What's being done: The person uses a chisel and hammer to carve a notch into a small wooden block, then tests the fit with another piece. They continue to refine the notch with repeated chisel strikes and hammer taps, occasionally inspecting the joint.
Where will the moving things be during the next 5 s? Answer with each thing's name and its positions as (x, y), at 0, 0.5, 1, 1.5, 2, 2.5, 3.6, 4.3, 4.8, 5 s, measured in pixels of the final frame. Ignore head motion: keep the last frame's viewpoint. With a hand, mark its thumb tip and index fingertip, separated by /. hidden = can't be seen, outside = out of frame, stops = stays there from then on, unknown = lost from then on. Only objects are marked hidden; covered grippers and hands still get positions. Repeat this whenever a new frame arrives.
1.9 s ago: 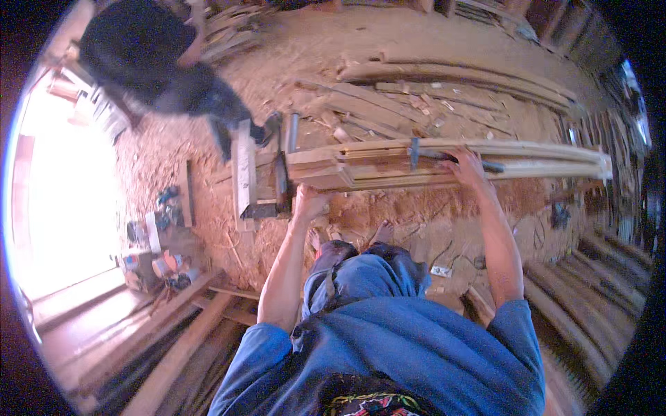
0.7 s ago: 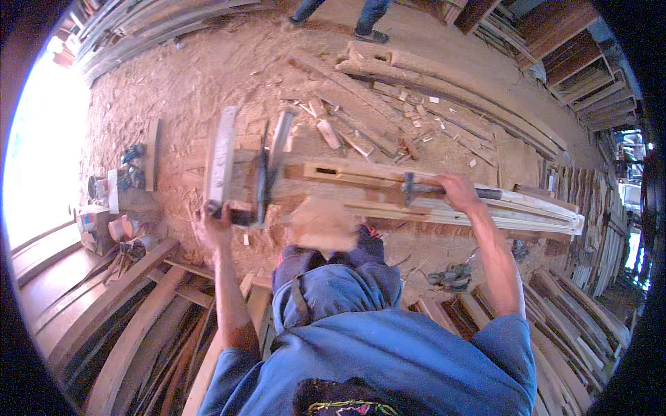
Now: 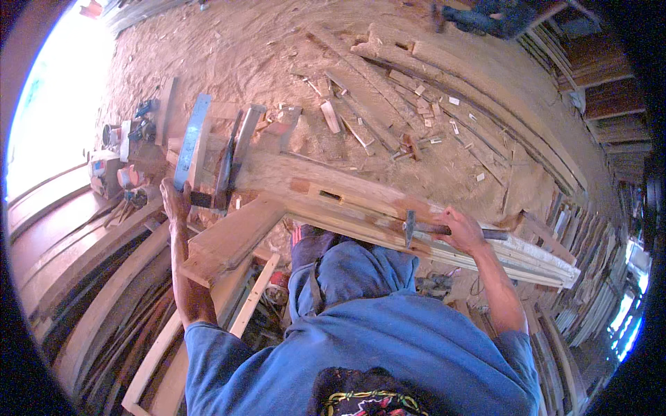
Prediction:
short wooden block with tenon ends: (231, 239) (231, 239) (231, 239) (231, 239) (231, 239) (231, 239) (249, 235) (238, 233) (229, 220) (199, 205)
hammer with dark handle: (439, 230) (308, 160) (308, 182) (318, 219) stops
steel try square with black stock: (187, 161) (160, 204) (189, 245) (106, 259) outside (245, 116) (263, 197) (327, 158) (331, 181) (331, 177)
left hand: (184, 183)/(172, 180) (173, 221)/(162, 227) (216, 265)/(210, 270) (133, 263)/(127, 262) (135, 47)/(141, 31) (156, 228)/(155, 224) (297, 210)/(289, 206) (275, 229)/(208, 229) (217, 218)/(208, 206) (199, 196)/(183, 193)
right hand: (435, 240)/(439, 222) (346, 162)/(345, 150) (353, 184)/(344, 172) (344, 172)/(339, 160) (154, 75)/(155, 50) (280, 140)/(270, 137) (283, 182)/(273, 183) (330, 215)/(339, 184) (331, 233)/(342, 204) (333, 229)/(342, 202)

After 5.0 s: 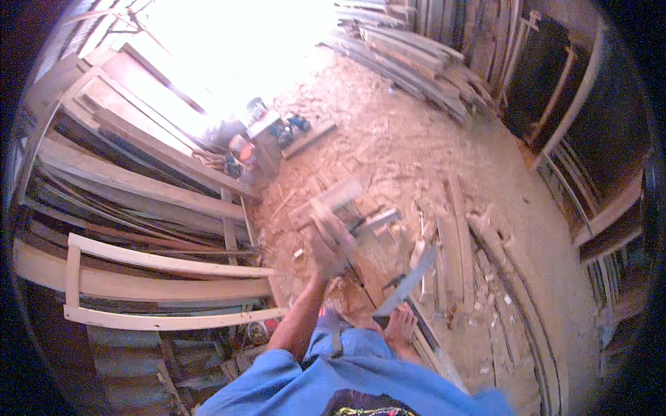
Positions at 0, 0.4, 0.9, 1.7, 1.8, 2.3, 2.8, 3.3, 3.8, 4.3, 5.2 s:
short wooden block with tenon ends: (335, 235) (300, 231) (289, 272) (287, 274) (288, 274) (299, 287) (299, 308) (349, 269) (375, 255) (413, 265) (438, 296)
hammer with dark handle: (413, 306) (413, 306) (413, 306) (413, 306) (413, 306) (413, 306) (413, 306) (413, 302) (435, 308) (386, 393) (414, 372)
steel try square with black stock: (401, 291) (403, 290) (350, 204) (333, 190) stops
left hand: (341, 231)/(331, 219) (325, 237)/(291, 216) (313, 285)/(282, 274) (306, 284)/(277, 275) (306, 284)/(280, 276) (330, 316)/(319, 298) (316, 314)/(322, 280) (363, 287)/(362, 266) (378, 284)/(383, 269) (396, 291)/(412, 279) (408, 304)/(421, 294)
right hand: (373, 324)/(394, 312) (382, 323)/(401, 314) (335, 234)/(353, 220) (312, 219)/(328, 204) (306, 217)/(321, 207) (345, 266)/(340, 271) (375, 302)/(364, 314) (416, 323)/(422, 316) (434, 328)/(443, 321) (375, 394)/(386, 390) (352, 396)/(386, 401)

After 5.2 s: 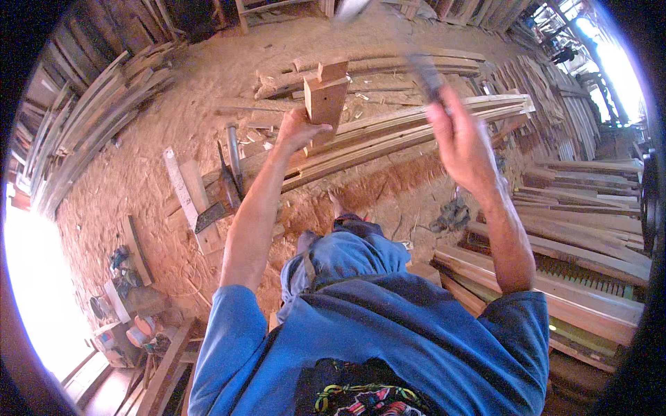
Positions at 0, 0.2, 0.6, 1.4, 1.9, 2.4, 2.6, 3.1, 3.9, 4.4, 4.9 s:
short wooden block with tenon ends: (326, 100) (329, 104) (326, 106) (330, 106) (322, 107) (300, 131) (295, 137) (307, 126) (321, 111) (326, 108) (329, 114)
hammer with dark handle: (406, 50) (402, 64) (398, 63) (431, 52) (399, 100) (413, 180) (397, 174) (360, 187) (298, 177) (307, 173) (340, 204)
left hand: (327, 128)/(319, 117) (328, 131)/(322, 119) (325, 132)/(320, 123) (327, 134)/(322, 121) (323, 142)/(317, 130) (319, 153)/(311, 141) (311, 160)/(304, 146) (301, 159)/(299, 133) (320, 128)/(315, 115) (325, 127)/(319, 111) (326, 148)/(324, 136)
right hand: (437, 110)/(438, 88) (438, 113)/(441, 92) (436, 112)/(439, 91) (430, 121)/(434, 104) (426, 150)/(430, 132) (414, 211)/(413, 204) (403, 208)/(405, 197) (377, 218)/(382, 203) (317, 204)/(323, 190) (320, 200)/(327, 185) (364, 230)/(365, 214)

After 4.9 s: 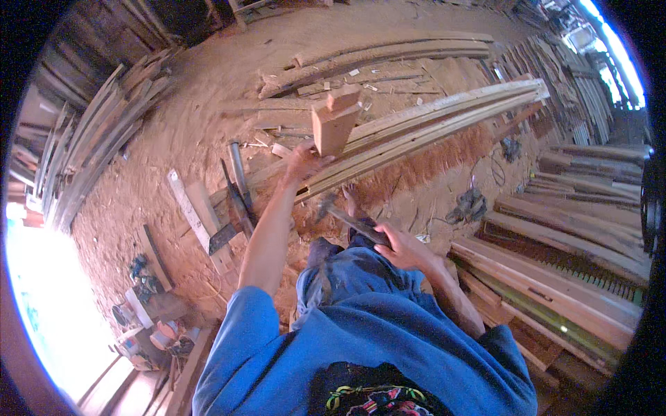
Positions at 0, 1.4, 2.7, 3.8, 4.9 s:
short wooden block with tenon ends: (335, 123) (342, 123) (226, 241) (317, 191) (324, 201)
hammer with dark handle: (352, 220) (280, 214) (272, 208) stops
steel try square with black stock: (194, 220) (194, 220) (260, 281) (329, 84) (317, 168)
left hand: (334, 158)/(331, 145) (318, 156)/(311, 148) (244, 407)/(216, 393) (347, 160)/(336, 170) (338, 152)/(330, 164)
right hand: (377, 247)/(378, 229) (294, 241)/(295, 224) (314, 288)/(313, 270) (339, 123)/(334, 119) (310, 151)/(307, 157)

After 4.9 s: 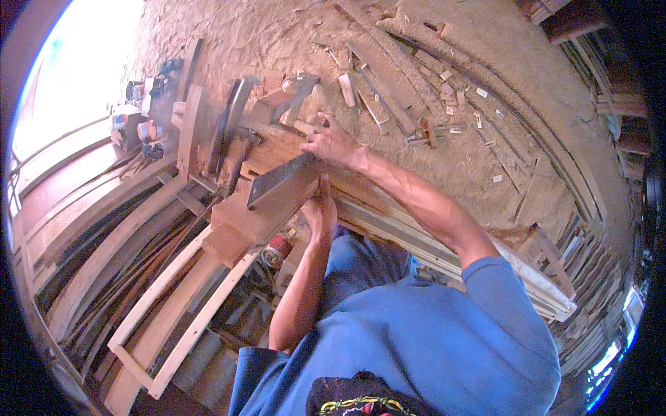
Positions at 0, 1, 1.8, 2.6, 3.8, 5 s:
short wooden block with tenon ends: (260, 209) (264, 207) (271, 230) (274, 222) (253, 205) (96, 215)
steel try square with black stock: (286, 175) (333, 136) (305, 132) (318, 137) (372, 165) (356, 172)
left hand: (325, 176)/(316, 172) (331, 191)/(324, 182) (327, 194)/(325, 189) (331, 190)/(325, 180) (269, 203)/(224, 187) (47, 286)/(29, 234)
right hand: (310, 146)/(304, 147) (338, 165)/(340, 165) (312, 160)/(313, 160) (327, 155)/(315, 168) (377, 213)/(384, 191) (360, 211)/(367, 190)

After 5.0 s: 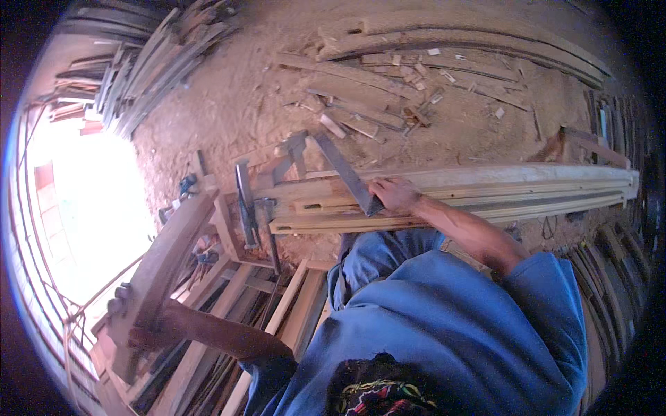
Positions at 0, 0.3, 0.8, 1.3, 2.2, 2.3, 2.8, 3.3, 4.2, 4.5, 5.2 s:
short wooden block with tenon ends: (161, 276) (176, 272) (188, 219) (212, 198) (197, 213) (197, 213) (197, 213) (197, 213) hidden hidden hidden
steel try square with black stock: (352, 182) (352, 174) (312, 172) (225, 213) (207, 215) (207, 215) (207, 215) (207, 215) (207, 215) (207, 215) hidden
chisel with wooden handle: (245, 210) (245, 210) (245, 210) (245, 210) (255, 193) (251, 195) (285, 153) (356, 187) (353, 191) (352, 190) (343, 192)
left hand: (130, 326)/(113, 302) (163, 261)/(142, 273) (206, 210)/(185, 206) (212, 176)/(199, 177) (215, 213)/(202, 208) (212, 224)/(201, 221) (304, 240)/(298, 235) (413, 187)/(412, 177) (430, 166)/(427, 166) (430, 165)/(430, 166) (443, 157)/(441, 158)
right hand: (377, 211)/(372, 191) (377, 206)/(375, 185) (340, 229)/(342, 188) (242, 245)/(249, 225) (246, 229)/(251, 213) (243, 230)/(248, 215) (299, 199)/(308, 173) (391, 226)/(378, 186) (359, 214)/(360, 187) (356, 212)/(357, 187) (333, 215)/(342, 188)

